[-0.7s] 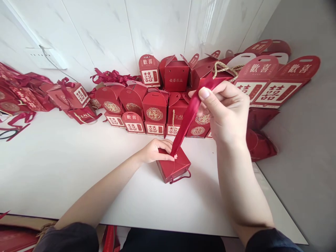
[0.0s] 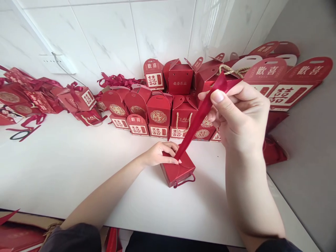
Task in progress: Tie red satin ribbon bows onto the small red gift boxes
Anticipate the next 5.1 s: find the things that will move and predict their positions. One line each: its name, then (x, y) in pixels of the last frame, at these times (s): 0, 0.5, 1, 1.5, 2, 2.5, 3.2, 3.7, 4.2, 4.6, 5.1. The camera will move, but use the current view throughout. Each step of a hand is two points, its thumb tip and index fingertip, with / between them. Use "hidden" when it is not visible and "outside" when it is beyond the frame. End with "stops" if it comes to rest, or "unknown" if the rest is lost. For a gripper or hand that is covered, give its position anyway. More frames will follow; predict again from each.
small red gift box with cord handles: (177, 167) (179, 171) (181, 170) (182, 170) (180, 161) (181, 162) (183, 162) (181, 162) (179, 161) (181, 161) (183, 159)
red satin ribbon: (197, 122) (196, 124) (176, 131) (184, 154) (182, 145) (185, 143) (192, 145) (162, 138) (172, 156) (174, 155) (178, 150)
left hand: (179, 165)/(181, 162) (182, 169)/(184, 167) (184, 169)/(186, 166) (184, 169)/(185, 168) (183, 156)/(182, 156) (184, 158)/(183, 157) (185, 149)/(185, 153) unknown
right hand: (210, 93)/(218, 105) (209, 96)/(215, 110) (175, 100)/(173, 100) (191, 152)/(189, 160) (185, 150)/(181, 147) (190, 142)/(190, 143) (202, 146)/(203, 146) (150, 162)/(148, 165) (144, 166)/(143, 172) (147, 165)/(145, 170) (148, 167)/(144, 165)

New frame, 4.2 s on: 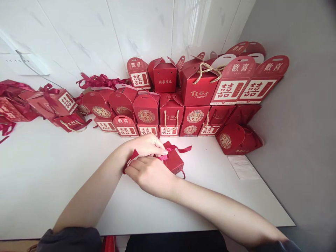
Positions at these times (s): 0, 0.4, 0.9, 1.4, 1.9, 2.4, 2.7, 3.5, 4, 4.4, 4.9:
small red gift box with cord handles: (170, 160) (171, 159) (172, 157) (168, 169) (168, 170) (168, 171) (169, 171) (169, 167) (170, 166) stops
red satin ribbon: (162, 155) (164, 155) (167, 148) (166, 160) (166, 164) (168, 166) (173, 166) (174, 177) stops
left hand: (168, 155)/(164, 160) (171, 152)/(165, 157) (168, 148)/(164, 153) (170, 159)/(168, 164) (167, 163)/(169, 163) (167, 166)/(172, 165) (167, 163)/(172, 164) (167, 160)/(168, 163) stops
right hand: (134, 169)/(134, 175) (137, 168)/(136, 173) (138, 169)/(133, 168) (169, 153)/(174, 157) (172, 169)/(176, 169) (173, 177)/(175, 179) (176, 154)/(174, 156) (177, 160)/(173, 160) (179, 158)/(173, 157) (180, 157)/(173, 155) (178, 162)/(170, 155)

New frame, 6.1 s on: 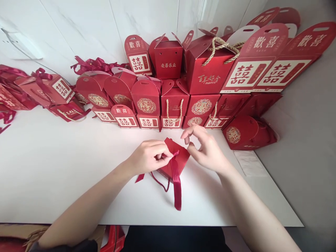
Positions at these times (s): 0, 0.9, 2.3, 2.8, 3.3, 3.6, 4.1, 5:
red satin ribbon: (175, 167) (170, 169) (174, 157) (173, 156) (167, 158) (168, 157) (171, 156) (167, 159)
left hand: (169, 154)/(167, 159) (168, 155)/(167, 159) (168, 156)/(169, 160) (169, 157)/(161, 156) (163, 146)/(154, 164) (167, 164)/(159, 156) (167, 152)/(156, 164) (151, 169)/(157, 174)
right hand: (190, 148)/(180, 142) (182, 152)/(179, 148) (176, 150)/(180, 157) (176, 153)/(179, 157) (176, 154)/(180, 157) (175, 154)/(181, 158) (175, 154)/(181, 159) (180, 154)/(191, 158)

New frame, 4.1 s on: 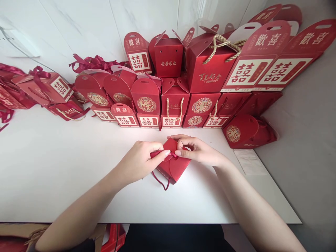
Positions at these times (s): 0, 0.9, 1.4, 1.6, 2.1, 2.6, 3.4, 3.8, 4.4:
left hand: (167, 151)/(156, 163) (152, 168)/(157, 173) (158, 151)/(158, 156) (162, 152)/(156, 157) (161, 156)/(152, 161) (157, 151)/(148, 157) (160, 154)/(151, 162) stops
right hand: (176, 154)/(181, 158) (181, 153)/(191, 157) (189, 149)/(197, 156) (186, 150)/(190, 158) (189, 156)/(198, 161) (221, 167)/(220, 162) (184, 161)/(190, 158) (184, 156)/(190, 158) (190, 154)/(196, 154)

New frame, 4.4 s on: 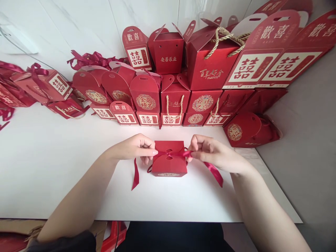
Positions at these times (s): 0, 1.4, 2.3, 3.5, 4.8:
small red gift box with cord handles: (170, 158) (174, 159) (173, 160) (171, 158) (170, 167)
red satin ribbon: (170, 154) (173, 151) (171, 151) (169, 152) (168, 163)
left hand: (157, 154)/(150, 160) (170, 152)/(170, 157) (172, 156)/(172, 156) (172, 155)/(160, 153) (156, 166)/(139, 173)
right hand: (190, 153)/(196, 153) (182, 146)/(182, 146) (178, 153)/(171, 151) (173, 149)/(173, 149) (182, 160)/(192, 168)

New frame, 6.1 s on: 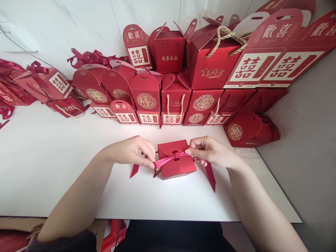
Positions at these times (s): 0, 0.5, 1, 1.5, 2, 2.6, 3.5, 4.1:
red satin ribbon: (174, 157) (177, 155) (174, 152) (170, 154) (171, 152) (170, 154) (172, 150) (176, 153)
left hand: (156, 168)/(157, 170) (176, 163)/(174, 163) (175, 158)/(174, 152) (174, 153)/(173, 155) (175, 155)/(161, 151) (173, 149)/(163, 149) (167, 151)/(171, 151) (169, 150)/(174, 156)
right hand: (186, 154)/(198, 157) (182, 155)/(194, 158) (189, 153)/(188, 156) (177, 155)/(169, 151) (175, 147)/(174, 147) (176, 152)/(174, 154) (177, 152)/(171, 148) (177, 148)/(175, 150)

